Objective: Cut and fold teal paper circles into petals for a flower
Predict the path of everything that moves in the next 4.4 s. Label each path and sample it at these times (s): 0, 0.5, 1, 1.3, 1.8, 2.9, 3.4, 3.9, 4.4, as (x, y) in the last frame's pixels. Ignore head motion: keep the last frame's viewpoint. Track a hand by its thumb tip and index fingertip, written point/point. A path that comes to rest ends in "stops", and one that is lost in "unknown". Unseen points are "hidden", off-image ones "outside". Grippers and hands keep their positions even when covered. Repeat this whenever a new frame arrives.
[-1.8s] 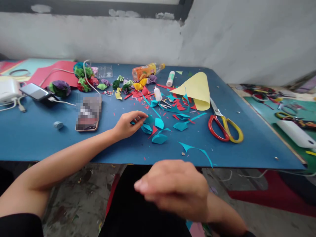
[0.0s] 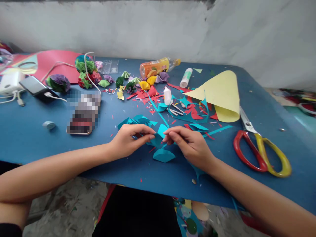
folded teal paper petal: (157, 139) (159, 141) (159, 141) (159, 139) (158, 135) (150, 132) stops
pleated teal paper petal: (163, 155) (163, 155) (163, 155) (163, 155) (163, 155) (152, 154) stops
left hand: (154, 136)/(155, 135) (154, 139)/(158, 136) (157, 146)/(159, 133) (158, 143)/(160, 140) (156, 138)/(156, 130) (150, 149)/(151, 149) (151, 148)/(152, 149) (147, 149)/(149, 153) (145, 155)/(149, 153)
right hand: (169, 132)/(163, 135) (162, 138)/(159, 135) (159, 140)/(159, 142) (159, 140)/(162, 143) (161, 136)/(162, 133) (171, 136)/(169, 128) (157, 149)/(156, 149) (163, 151)/(155, 152) (160, 153)/(159, 153)

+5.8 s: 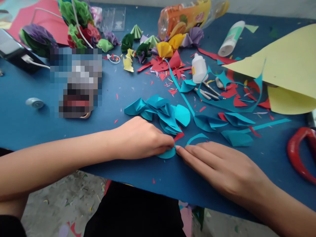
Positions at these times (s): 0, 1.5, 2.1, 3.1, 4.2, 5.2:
pleated teal paper petal: (167, 152) (186, 140) (190, 143) (188, 142) (186, 142) (176, 152)
left hand: (166, 146)/(168, 146) (181, 138)/(181, 136) (185, 144)/(191, 142) (183, 149)/(191, 147) (185, 150)/(183, 146) (176, 156)/(168, 155)
right hand: (195, 159)/(176, 152) (192, 139)/(188, 141) (194, 140)/(191, 142) (195, 141)/(193, 143) (194, 145)/(191, 147) (181, 155)/(178, 159)

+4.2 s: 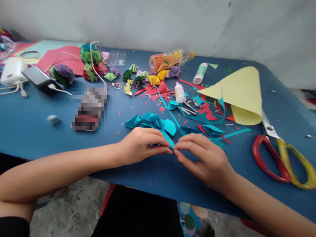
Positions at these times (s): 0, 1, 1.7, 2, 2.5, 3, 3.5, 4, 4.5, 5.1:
pleated teal paper petal: (171, 146) (165, 155) (172, 143) (171, 146) (165, 154) (166, 158) (170, 149) (167, 155) (164, 166) (165, 168)
left hand: (171, 152)/(169, 150) (166, 159)/(159, 158) (169, 148)/(176, 148) (170, 152)/(170, 152) (169, 158)/(157, 159) (176, 169)/(160, 160) (168, 148)/(169, 133) (165, 154)/(168, 133) (165, 166)/(172, 149) (159, 160)/(162, 159)
right hand: (176, 148)/(175, 150) (168, 157)/(167, 160) (178, 144)/(178, 147) (176, 147)/(176, 149) (170, 157)/(166, 158) (169, 158)/(166, 162) (177, 148)/(175, 150) (176, 154)/(177, 156) (169, 159)/(161, 153) (172, 158)/(169, 158)

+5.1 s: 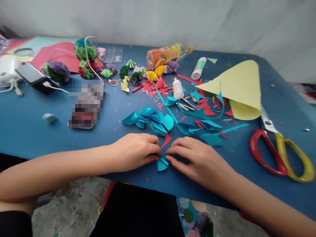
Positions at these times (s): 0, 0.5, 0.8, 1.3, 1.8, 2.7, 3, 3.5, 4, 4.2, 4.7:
pleated teal paper petal: (162, 164) (163, 164) (163, 164) (163, 165) (164, 164) (164, 159) (165, 154) (164, 150) (169, 145) (170, 143) (170, 149)
left hand: (157, 156)/(159, 155) (160, 158)/(159, 156) (160, 158)/(159, 157) (158, 158)/(160, 159) (161, 168)/(159, 160) (165, 156)/(163, 156) (163, 151)/(164, 152) (163, 148)/(164, 151) (165, 146)/(165, 148) (165, 143)/(167, 145) (168, 146)/(170, 148)
right hand: (170, 154)/(166, 154) (168, 154)/(165, 155) (169, 155)/(167, 157) (171, 158)/(166, 159) (173, 159)/(168, 159) (173, 154)/(171, 157) (171, 151)/(166, 149) (171, 147)/(165, 150) (170, 145)/(165, 144) (169, 142)/(167, 145) (176, 146)/(171, 147)

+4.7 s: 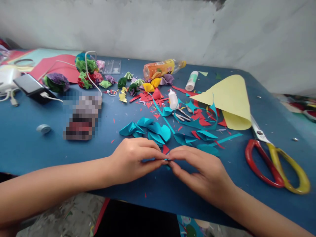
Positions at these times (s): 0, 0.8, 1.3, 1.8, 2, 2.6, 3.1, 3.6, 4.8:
left hand: (165, 160)/(167, 161) (163, 163)/(172, 163) (166, 166)/(169, 164) (165, 169)/(161, 170) (166, 169)/(162, 171) (163, 167)/(173, 164) (162, 166)/(170, 164) (163, 165)/(170, 164) (163, 166)/(164, 167)
right hand: (173, 159)/(168, 160) (178, 161)/(171, 161) (177, 163)/(170, 165) (176, 169)/(167, 169) (176, 169)/(169, 170) (179, 164)/(174, 166) (177, 164)/(171, 166) (174, 163)/(169, 164) (171, 163)/(165, 166)

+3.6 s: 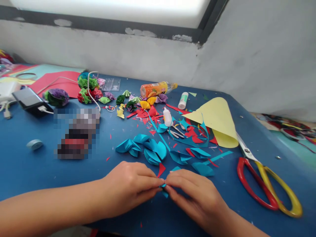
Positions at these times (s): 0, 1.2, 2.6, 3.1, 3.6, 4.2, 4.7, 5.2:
pleated teal paper petal: (164, 188) (160, 189) (159, 188) (157, 173) (162, 175) (161, 183) (153, 186) (153, 186)
left hand: (158, 187)/(165, 184) (158, 188)/(160, 188) (158, 187)/(154, 188) (165, 180)/(154, 171) (160, 182)/(162, 170) (160, 182)/(159, 180) (149, 179)/(146, 181) (148, 178)/(147, 180)
right hand: (169, 184)/(165, 185) (166, 184)/(160, 188) (166, 184)/(159, 188) (164, 193)/(157, 170) (165, 180)/(167, 175) (163, 179)/(161, 183) (156, 181)/(150, 180) (155, 178)/(152, 179)

